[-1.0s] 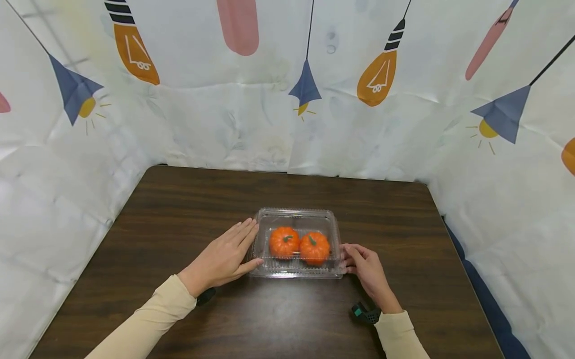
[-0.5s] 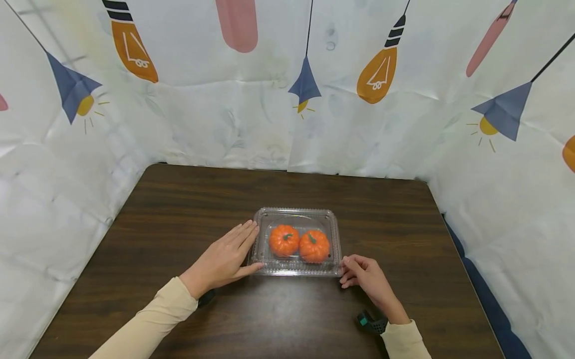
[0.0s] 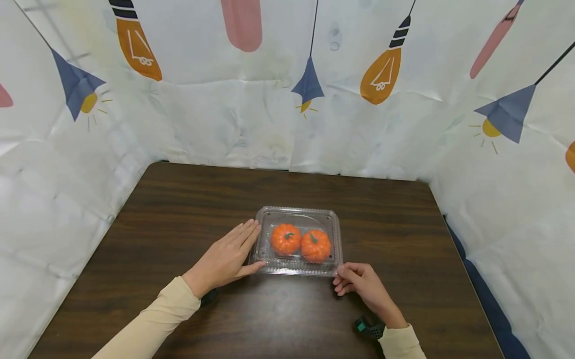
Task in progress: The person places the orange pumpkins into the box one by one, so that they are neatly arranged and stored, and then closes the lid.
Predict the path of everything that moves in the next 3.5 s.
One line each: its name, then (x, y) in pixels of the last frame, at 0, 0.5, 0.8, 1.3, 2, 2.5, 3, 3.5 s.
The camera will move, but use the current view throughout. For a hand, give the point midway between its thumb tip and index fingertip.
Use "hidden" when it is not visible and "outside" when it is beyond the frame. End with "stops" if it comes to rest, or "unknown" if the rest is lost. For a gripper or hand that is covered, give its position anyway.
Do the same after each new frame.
left hand: (252, 248) (247, 242) (241, 247) (243, 255) (245, 272) stops

